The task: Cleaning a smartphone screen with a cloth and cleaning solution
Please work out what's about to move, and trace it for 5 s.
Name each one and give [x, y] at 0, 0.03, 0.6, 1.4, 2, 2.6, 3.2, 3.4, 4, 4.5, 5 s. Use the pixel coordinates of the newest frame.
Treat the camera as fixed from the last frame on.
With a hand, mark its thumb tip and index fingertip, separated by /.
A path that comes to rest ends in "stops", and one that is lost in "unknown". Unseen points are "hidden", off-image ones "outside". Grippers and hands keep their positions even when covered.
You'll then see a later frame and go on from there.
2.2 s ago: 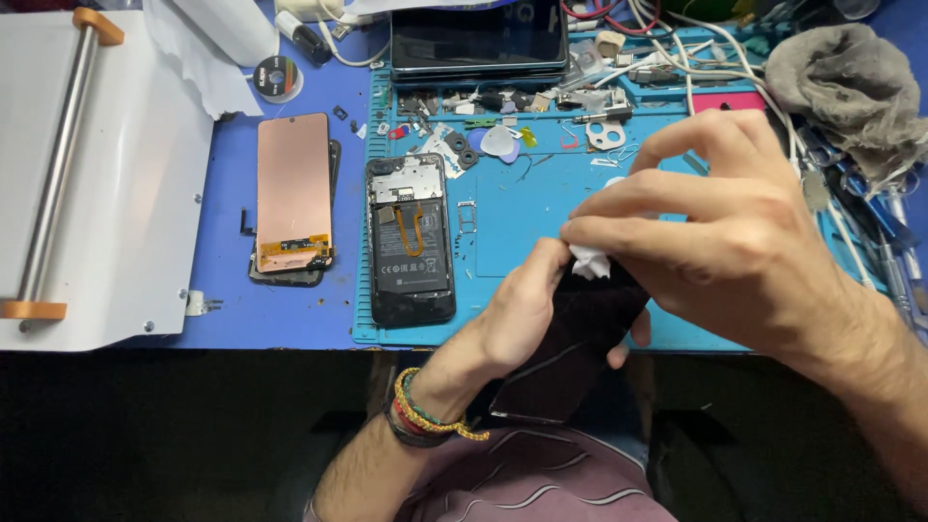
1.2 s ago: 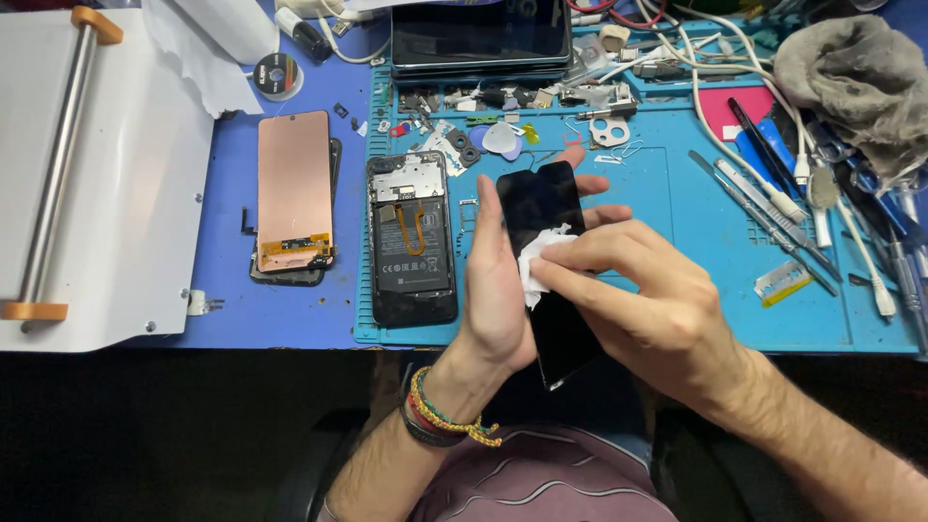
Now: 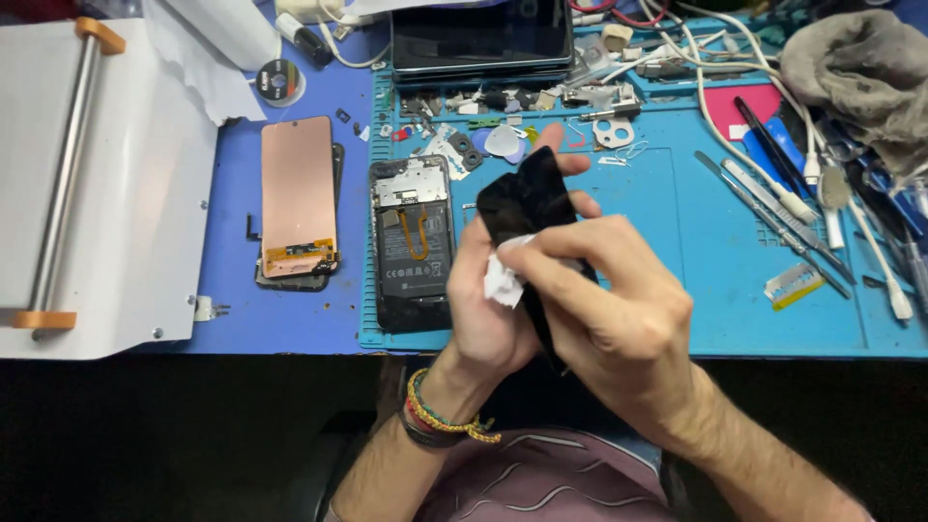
black smartphone screen: [545, 257] [556, 263] [548, 274] [567, 316] [581, 323] [564, 330] [576, 324] [584, 322] [569, 317] [568, 278] [553, 277]
white cleaning tissue: [506, 274] [512, 255] [487, 245] [565, 211] [571, 233] [575, 226] [563, 213] [575, 211] [675, 169] [563, 226] [546, 201]
left hand: [494, 207]/[568, 147] [496, 207]/[567, 150] [495, 210]/[564, 161] [477, 207]/[584, 189] [536, 260]/[574, 232] [526, 236]/[575, 242] [524, 206]/[617, 248] [539, 209]/[639, 275] [493, 193]/[649, 209] [484, 201]/[587, 164] [477, 226]/[537, 175]
right hand: [536, 249]/[513, 232] [539, 247]/[516, 230] [518, 241]/[492, 227] [608, 185]/[582, 194] [604, 207]/[574, 217] [622, 233]/[586, 220] [611, 236]/[578, 209] [616, 239]/[579, 214] [691, 158]/[686, 156] [590, 245]/[566, 229] [589, 200]/[562, 187]

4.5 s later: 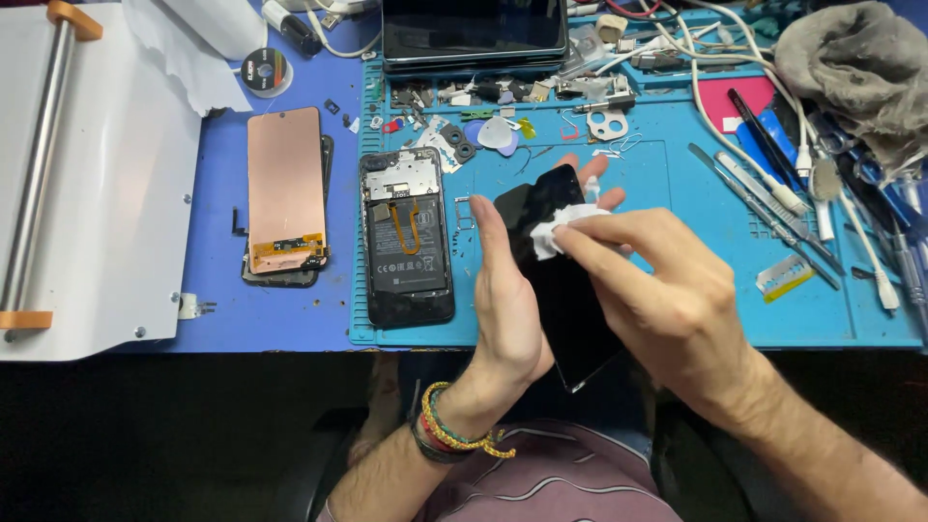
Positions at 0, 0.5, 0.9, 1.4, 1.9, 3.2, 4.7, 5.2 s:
black smartphone screen: [567, 278] [552, 277] [551, 281] [557, 275] [543, 268] [502, 239] [516, 255] [530, 252]
white cleaning tissue: [563, 226] [546, 201] [533, 186] [549, 154] [523, 196] [564, 240] [561, 231] [598, 251]
left hand: [483, 201]/[585, 162] [476, 227]/[535, 174] [474, 229]/[518, 183] [475, 237]/[496, 201] [457, 235]/[495, 172] [444, 183]/[475, 145] [489, 194]/[489, 186] [509, 183]/[505, 233]
right hand: [590, 246]/[566, 229] [590, 200]/[562, 187] [576, 184]/[550, 176] [570, 174]/[548, 165] [559, 212]/[534, 196] [577, 253]/[574, 234] [587, 251]/[579, 234] [603, 252]/[602, 247]

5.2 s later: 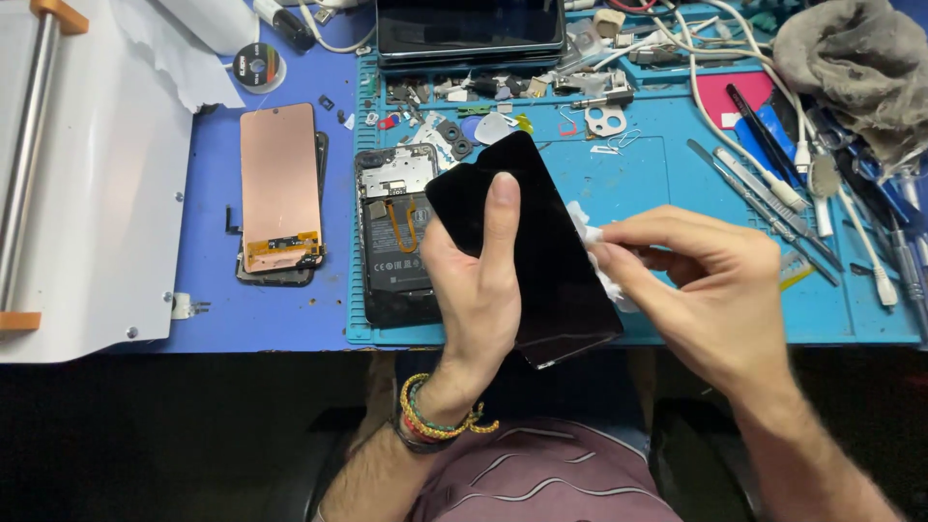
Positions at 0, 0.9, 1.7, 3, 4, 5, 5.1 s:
black smartphone screen: [525, 249] [542, 243] [576, 259] [524, 228] [526, 240] [529, 200] [529, 207]
white cleaning tissue: [593, 248] [618, 262] [618, 219] [600, 264] [593, 255] [621, 242] [619, 247]
left hand: [503, 180]/[500, 231] [526, 177]/[525, 199] [574, 195]/[571, 206] [518, 165]/[524, 178] [503, 175]/[505, 210] [542, 178]/[539, 171] [550, 178]/[539, 169]
right hand: [598, 249]/[597, 244] [610, 255]/[615, 252] [613, 203]/[623, 213] [596, 234]/[607, 243] [589, 240]/[597, 248] [612, 255]/[633, 254] [615, 258]/[618, 261]

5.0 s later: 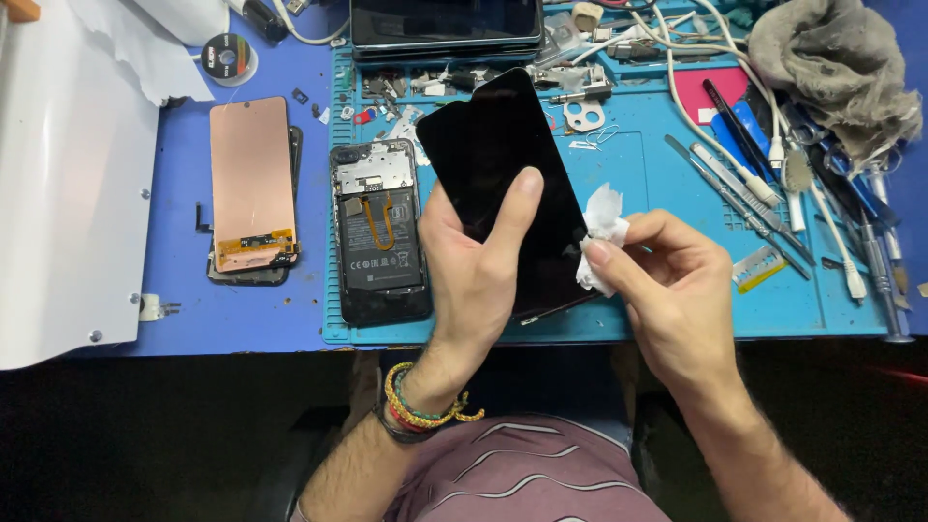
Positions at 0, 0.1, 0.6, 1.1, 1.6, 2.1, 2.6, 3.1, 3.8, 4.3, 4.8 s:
black smartphone screen: [506, 194] [507, 201] [531, 226] [539, 224] [480, 198] [483, 209] [553, 250] [523, 215] [425, 161] [493, 200] [492, 194]
white cleaning tissue: [600, 236] [598, 242] [590, 204] [595, 205] [571, 228] [556, 217] [578, 120] [568, 155] [581, 274] [584, 235] [580, 225]
left hand: [519, 172]/[516, 164] [527, 172]/[517, 162] [529, 189]/[530, 206] [532, 191]/[537, 200] [483, 164]/[491, 176] [489, 168]/[497, 195] [555, 205]/[557, 201] [511, 173]/[515, 199] [405, 119]/[415, 116] [487, 157]/[491, 169] [484, 158]/[484, 203]
right hand: [592, 250]/[613, 249] [594, 253]/[597, 256] [584, 205]/[592, 205] [590, 199]/[609, 208] [570, 225]/[584, 225] [557, 209]/[571, 212] [577, 129]/[592, 145] [564, 177]/[583, 190] [604, 268]/[621, 268] [583, 239]/[601, 248] [581, 230]/[599, 239]

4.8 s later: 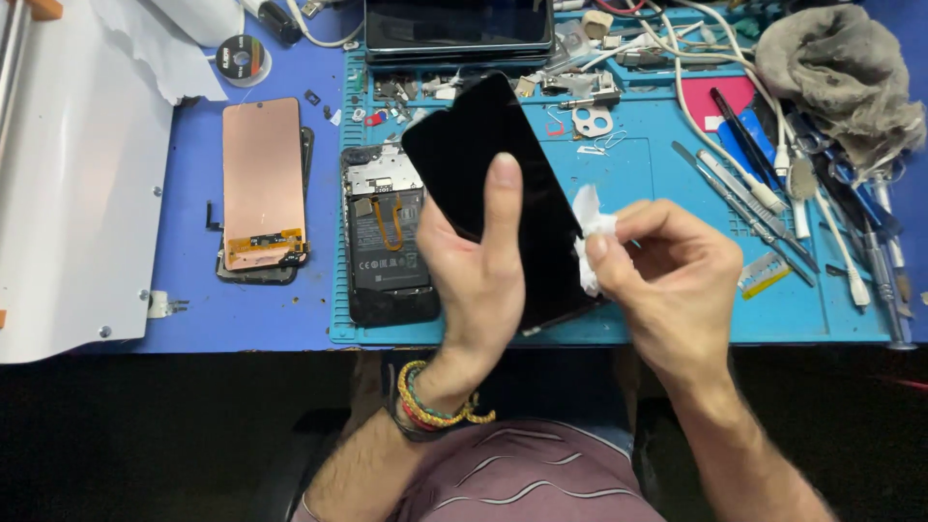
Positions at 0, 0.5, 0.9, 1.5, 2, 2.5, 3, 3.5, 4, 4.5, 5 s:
black smartphone screen: [506, 203] [474, 192] [555, 243] [464, 198] [468, 181] [487, 201] [479, 210] [498, 198] [498, 200] [423, 174] [479, 192]
white cleaning tissue: [590, 235] [585, 261] [601, 189] [567, 260] [623, 285] [594, 257] [578, 262] [543, 282] [495, 249] [572, 287] [520, 248]
left hand: [499, 168]/[497, 211] [486, 160]/[485, 199] [546, 196]/[549, 206] [478, 160]/[476, 204] [447, 130]/[445, 122] [394, 167]/[503, 109] [403, 187]/[536, 141] [422, 187]/[493, 100] [434, 211]/[488, 115] [311, 183]/[451, 90] [414, 214]/[510, 128]
right hand: [591, 240]/[608, 248] [582, 250]/[602, 265] [595, 205]/[616, 220] [568, 247]/[590, 265] [626, 293]/[643, 302] [596, 265]/[605, 264] [571, 257]/[587, 260] [560, 295]/[564, 291] [513, 274]/[505, 266] [601, 294]/[592, 290] [526, 420]/[515, 277]

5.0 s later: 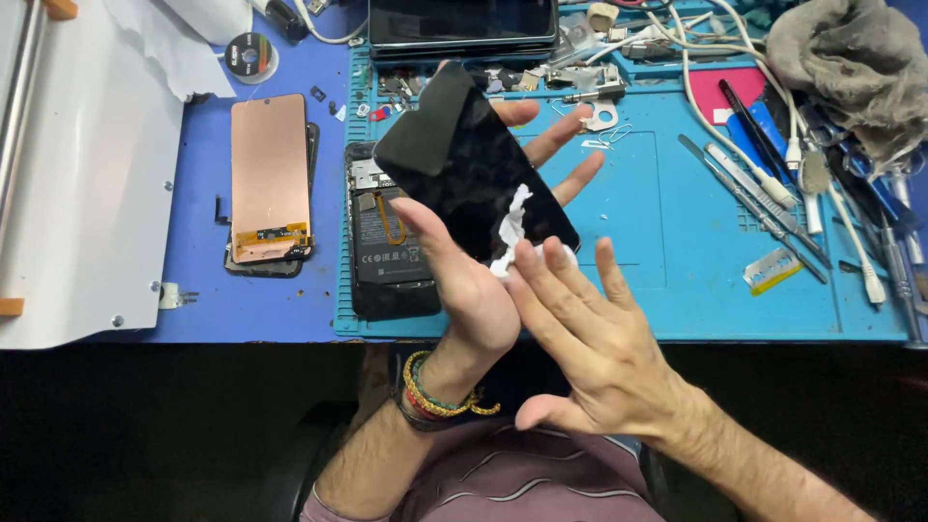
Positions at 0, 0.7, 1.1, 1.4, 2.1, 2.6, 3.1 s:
black smartphone screen: [476, 181] [491, 221] [476, 175] [505, 181] [547, 242] [576, 227] [608, 237]
white cleaning tissue: [518, 239] [519, 143] [492, 243] [490, 216] [564, 147] [799, 236] [688, 238]
left hand: [409, 204]/[506, 116] [425, 225]/[519, 144] [394, 168]/[477, 60] [441, 176]/[564, 115] [502, 218]/[538, 177] [535, 169]/[558, 135] [613, 222]/[562, 144]
right hand: [523, 412]/[513, 268] [506, 417]/[508, 171] [522, 466]/[488, 291] [516, 441]/[485, 248] [537, 214]/[569, 145] [786, 266]/[828, 256] [688, 239]/[702, 238]

